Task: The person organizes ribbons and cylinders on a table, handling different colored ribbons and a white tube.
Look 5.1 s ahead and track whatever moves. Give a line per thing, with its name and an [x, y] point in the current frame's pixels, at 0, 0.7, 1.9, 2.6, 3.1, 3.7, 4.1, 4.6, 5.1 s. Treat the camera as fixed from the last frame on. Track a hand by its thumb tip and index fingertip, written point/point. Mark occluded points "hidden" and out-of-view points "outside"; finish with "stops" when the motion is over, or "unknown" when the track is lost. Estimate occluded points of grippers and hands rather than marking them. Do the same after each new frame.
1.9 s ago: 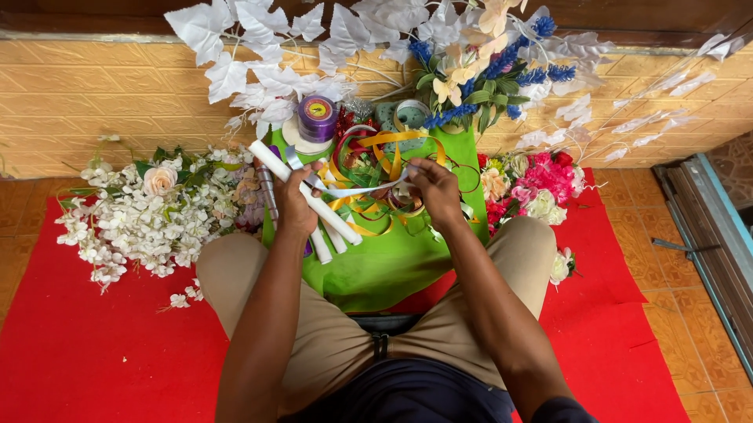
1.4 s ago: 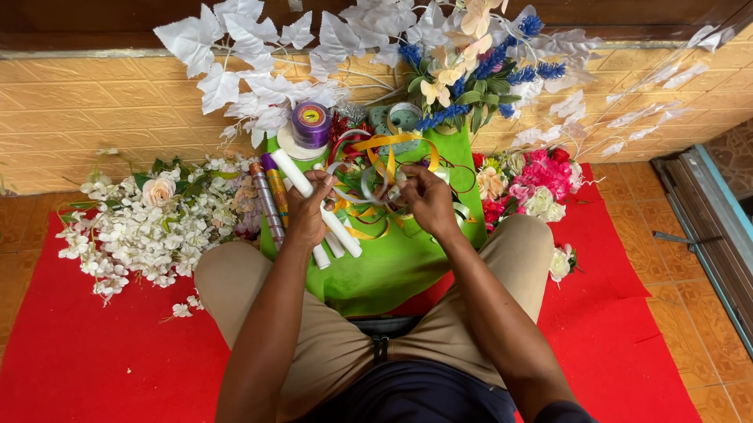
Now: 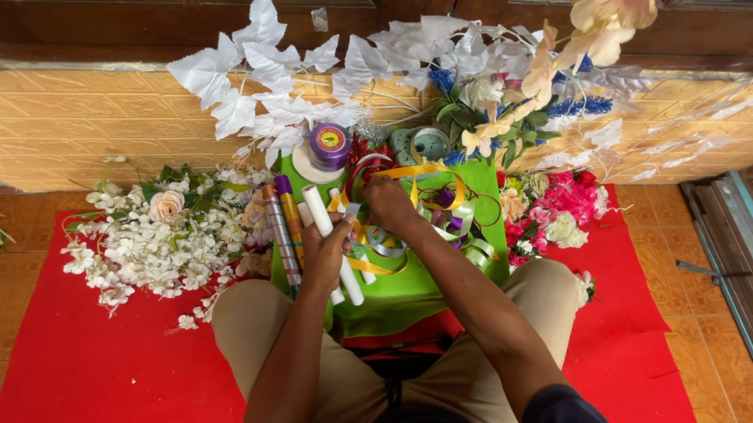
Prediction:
white tube: [333, 244] [332, 238] [316, 237] [318, 248] [317, 248] [309, 244] [316, 246] [340, 257] [386, 282]
silver ribbon: [375, 243] [368, 220] [342, 293] [371, 363] [381, 360] [381, 376] [398, 390] stops
copper-red glitter ribbon: hidden [372, 172] [368, 146] [386, 166] [390, 206] [424, 207] [430, 212] [427, 220] [415, 235]
left hand: [352, 217]/[353, 221] [349, 212]/[351, 216] [327, 207]/[331, 210] [327, 215]/[329, 215] [327, 214]/[329, 214] [313, 214]/[316, 212] [323, 215]/[321, 205] [350, 224]/[357, 213] [418, 266]/[409, 259]
right hand: [366, 209]/[367, 201] [368, 188]/[370, 184] [377, 101]/[395, 111] [415, 124]/[419, 127] [404, 190]/[406, 183] [482, 220]/[486, 208] [486, 221]/[488, 205] [472, 233]/[475, 211] [437, 250]/[441, 227]

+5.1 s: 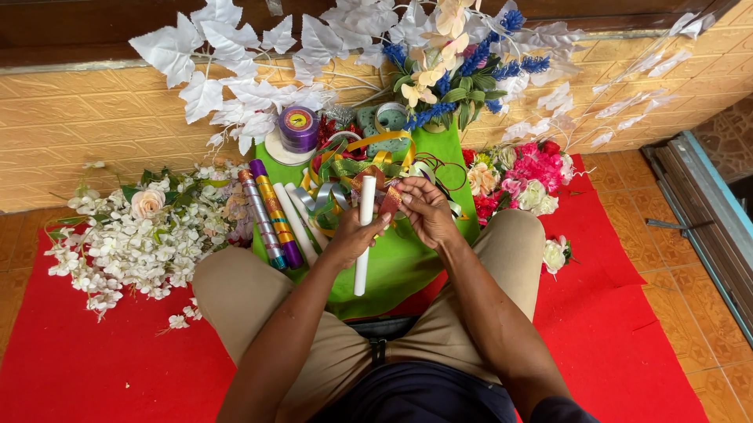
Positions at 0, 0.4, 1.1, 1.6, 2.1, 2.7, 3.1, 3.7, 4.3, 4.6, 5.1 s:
white tube: [364, 235] [351, 234] [342, 233] [346, 234] [349, 242] [354, 256] [354, 253] [360, 230] stops
left hand: [390, 215]/[383, 214] [380, 218]/[374, 220] [370, 223]/[368, 209] [348, 195]/[359, 204] [359, 205]/[365, 200] [376, 220]/[382, 215] [378, 223]/[383, 217] [378, 217]/[378, 227] [375, 215]/[372, 225] [377, 220]/[374, 224] [377, 222]/[377, 218]
right hand: [405, 198]/[407, 179] [405, 196]/[403, 185] [379, 229]/[379, 221] [391, 204]/[399, 204] [395, 203]/[396, 201] [389, 208]/[390, 197] [387, 207]/[391, 204] [387, 214]/[390, 204] [388, 211]/[388, 201] [385, 207]/[390, 203] [387, 201]/[394, 206]

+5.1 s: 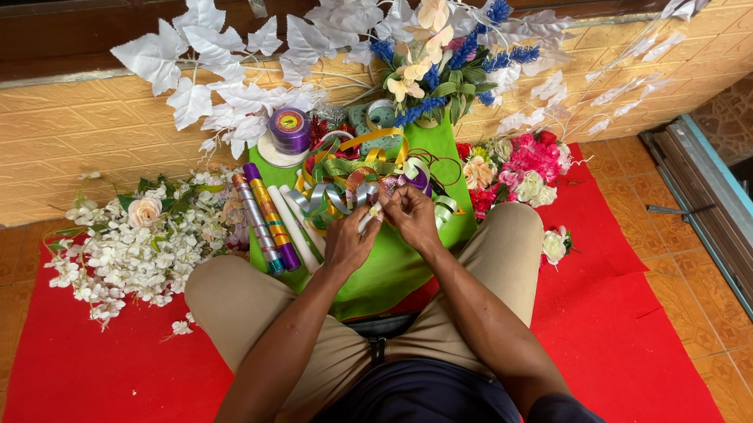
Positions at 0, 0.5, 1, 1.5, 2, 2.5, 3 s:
white tube: [362, 227] [360, 226] [356, 251] [363, 250] stops
left hand: [374, 219]/[373, 215] [375, 215]/[376, 222] [378, 213]/[373, 207] [367, 207]/[365, 202] [360, 204]/[365, 202] [342, 194]/[337, 191] [291, 157]/[289, 153]

